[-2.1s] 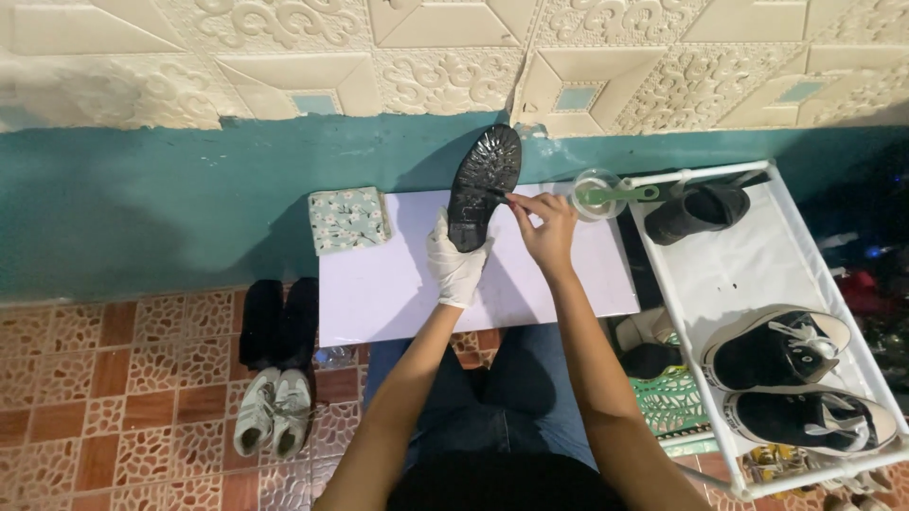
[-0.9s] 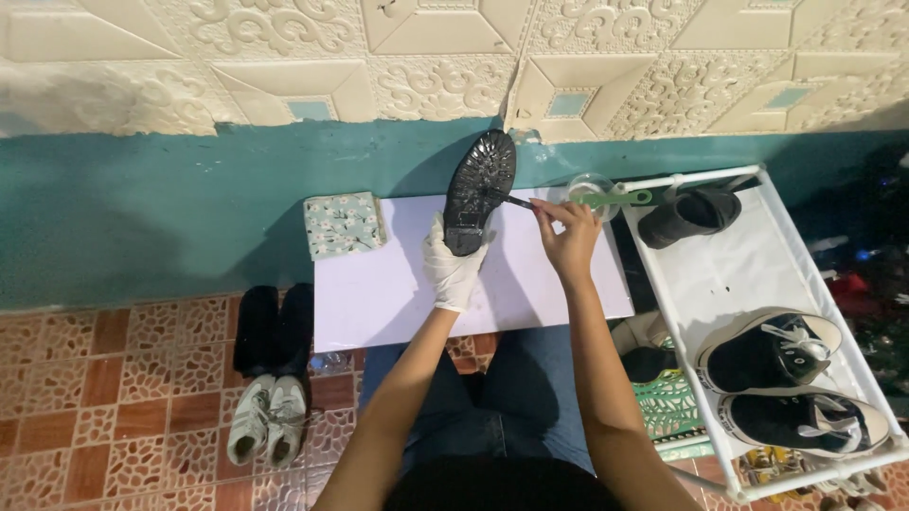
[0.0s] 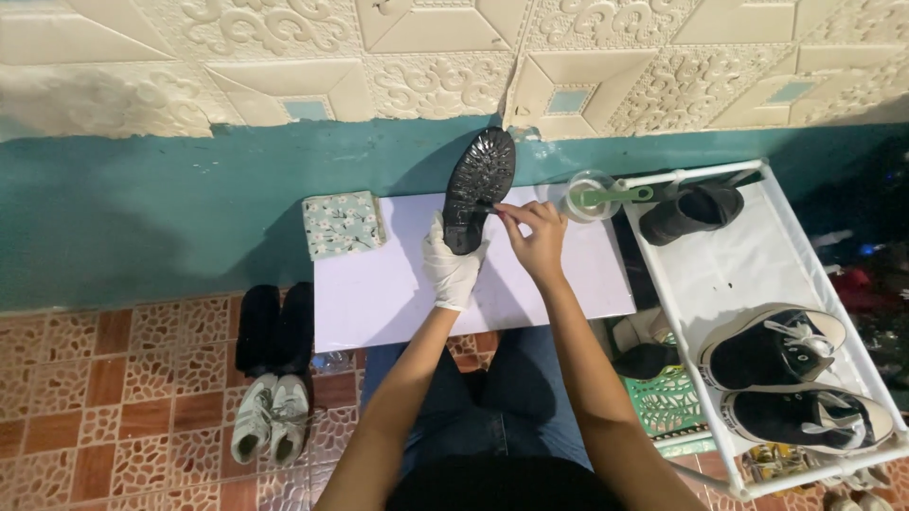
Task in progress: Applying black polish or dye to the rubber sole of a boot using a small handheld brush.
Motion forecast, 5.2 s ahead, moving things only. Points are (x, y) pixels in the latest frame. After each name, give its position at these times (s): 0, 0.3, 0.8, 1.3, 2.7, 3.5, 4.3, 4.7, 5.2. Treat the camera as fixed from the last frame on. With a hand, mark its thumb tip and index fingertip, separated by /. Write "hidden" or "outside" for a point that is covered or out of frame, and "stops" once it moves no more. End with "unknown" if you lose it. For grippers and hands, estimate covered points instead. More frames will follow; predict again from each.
small black brush: (500, 210) (502, 214) (510, 213) (514, 220) (497, 223) (501, 216) (490, 212) (469, 210) (502, 209)
right hand: (501, 216)/(494, 208) (511, 217)/(505, 209) (517, 216)/(512, 209) (526, 226)/(523, 219) (505, 231)/(500, 222) (508, 221)/(504, 214) (497, 217)/(491, 209) (482, 217)/(477, 212) (511, 215)/(505, 207)

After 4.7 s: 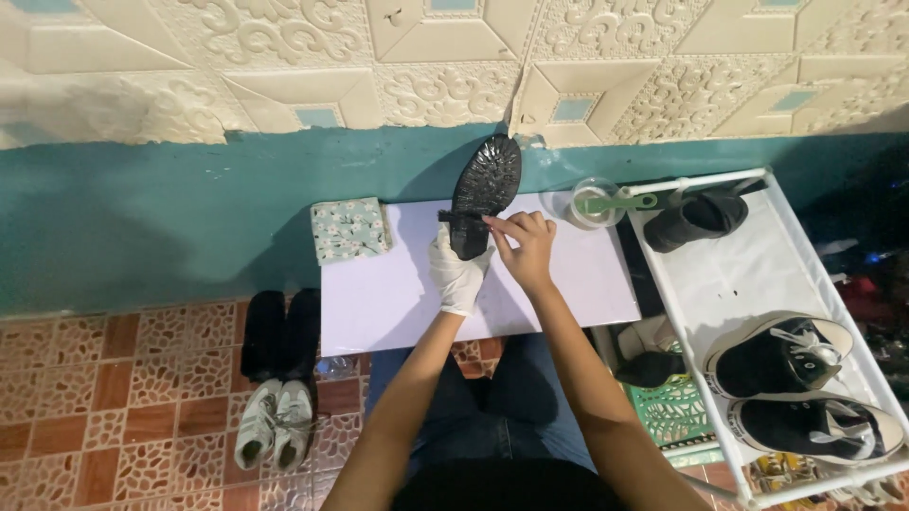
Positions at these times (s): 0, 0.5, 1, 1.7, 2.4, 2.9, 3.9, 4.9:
small black brush: (476, 217) (508, 217) (515, 215) (615, 211) (637, 196) (565, 215) (530, 211) (541, 215)
right hand: (489, 225)/(484, 219) (517, 222)/(512, 214) (523, 220)/(520, 213) (630, 231)/(626, 222) (657, 215)/(651, 204) (581, 227)/(584, 224) (544, 218)/(545, 210) (551, 223)/(555, 217)

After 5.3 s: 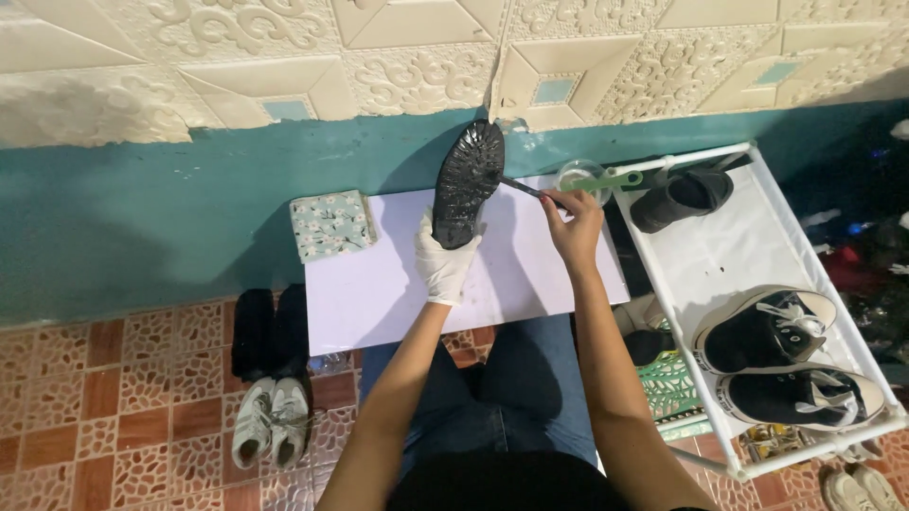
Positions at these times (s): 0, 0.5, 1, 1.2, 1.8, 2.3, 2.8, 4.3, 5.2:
small black brush: (531, 192) (534, 190) (513, 190) (526, 199) (498, 225) (497, 225) (511, 206) (554, 194) (537, 170)
right hand: (541, 197)/(543, 191) (542, 197)/(545, 191) (523, 199)/(525, 191) (538, 210)/(540, 203) (513, 233)/(510, 231) (512, 233)/(509, 231) (525, 211)/(525, 210) (576, 221)/(567, 222) (558, 183)/(558, 176)

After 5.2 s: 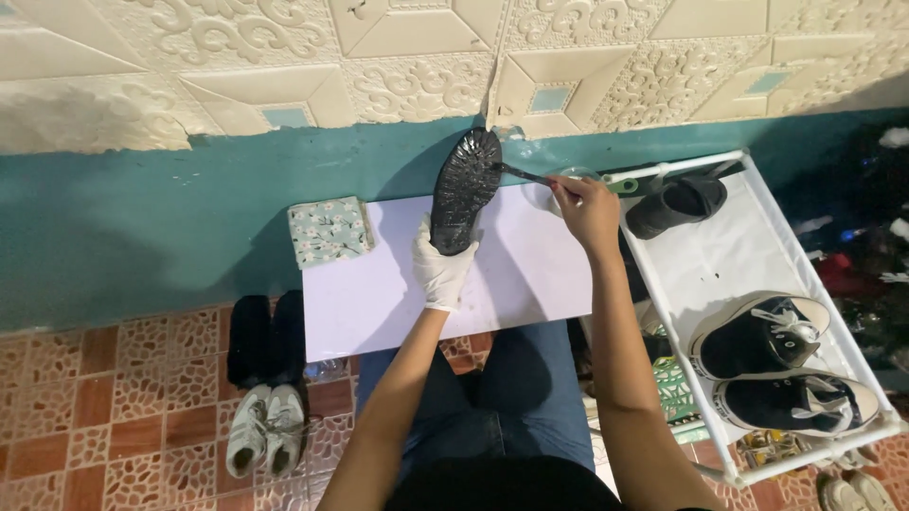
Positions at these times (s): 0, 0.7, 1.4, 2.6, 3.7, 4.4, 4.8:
small black brush: (531, 176) (512, 175) (530, 163) (512, 168) (520, 184) (494, 190) (499, 193)
right hand: (552, 188)/(552, 182) (528, 184)/(526, 176) (543, 166)/(548, 162) (523, 172)/(536, 172) (533, 213)/(527, 188) (512, 224)/(502, 193) (517, 222)/(506, 191)

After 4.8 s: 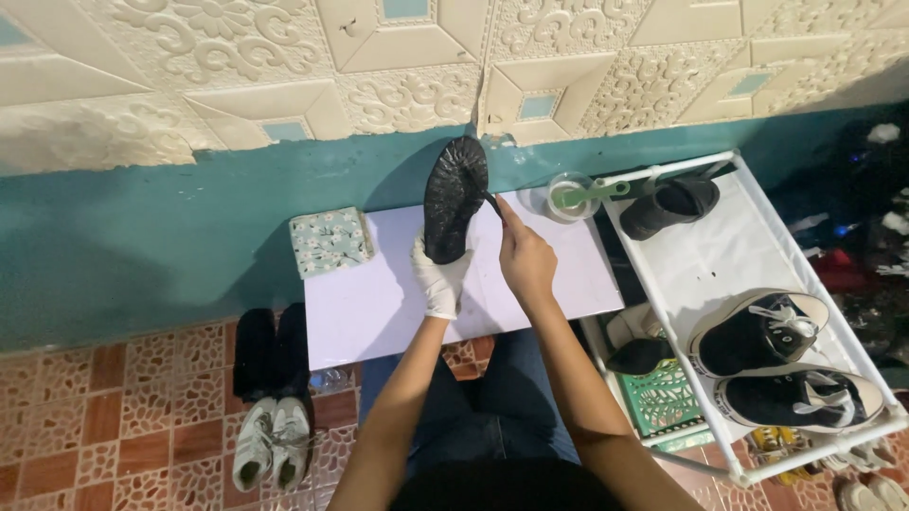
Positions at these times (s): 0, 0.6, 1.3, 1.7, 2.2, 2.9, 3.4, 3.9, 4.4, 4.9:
black rubber-soled boot: (454, 199) (472, 193) (472, 192) (475, 189) (472, 184) (470, 254) (466, 269) (459, 266) (472, 270) (475, 274)
small black brush: (491, 202) (494, 183) (506, 191) (496, 205) (494, 205) (501, 268) (498, 274) (493, 268) (511, 270) (507, 280)
left hand: (475, 244)/(439, 221) (499, 234)/(457, 217) (499, 238)/(462, 218) (501, 234)/(462, 214) (496, 224)/(460, 205) (484, 250)/(467, 246) (477, 269)/(460, 264) (471, 273)/(453, 269) (489, 277)/(467, 273) (493, 279)/(468, 280)
right hand: (510, 229)/(498, 199) (512, 221)/(504, 189) (517, 227)/(512, 197) (501, 233)/(500, 205) (501, 231)/(500, 207) (512, 292)/(507, 262) (508, 303)/(503, 272) (501, 291)/(498, 259) (520, 296)/(516, 266) (519, 304)/(511, 274)

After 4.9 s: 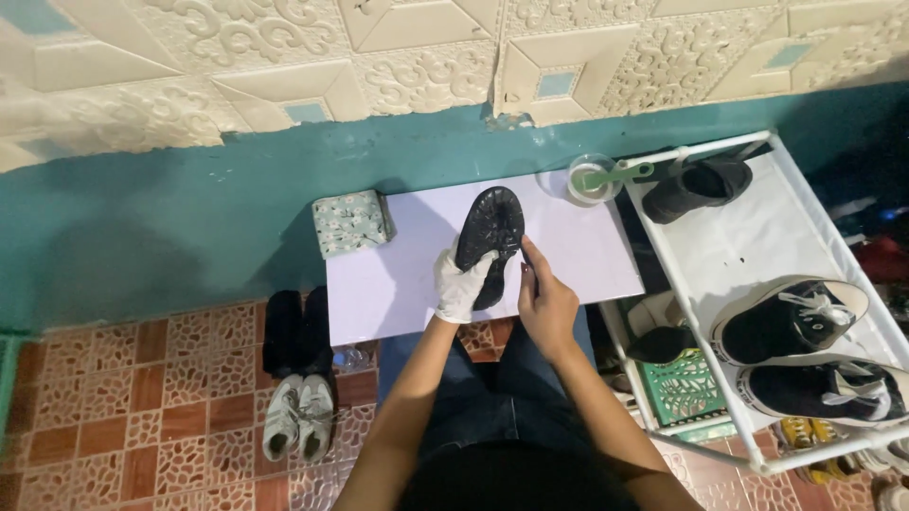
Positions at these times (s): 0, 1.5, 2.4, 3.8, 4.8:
black rubber-soled boot: (490, 243) (527, 252) (507, 246) (481, 239) (489, 247)
small black brush: (521, 247) (565, 235) (536, 255) (538, 257) (518, 279)
left hand: (508, 248)/(484, 248) (528, 273)/(517, 240) (519, 258)/(496, 244) (491, 244)/(477, 242) (492, 259)/(483, 253)
right hand: (533, 272)/(525, 241) (564, 267)/(570, 237) (541, 275)/(539, 245) (553, 284)/(540, 249) (535, 291)/(515, 269)

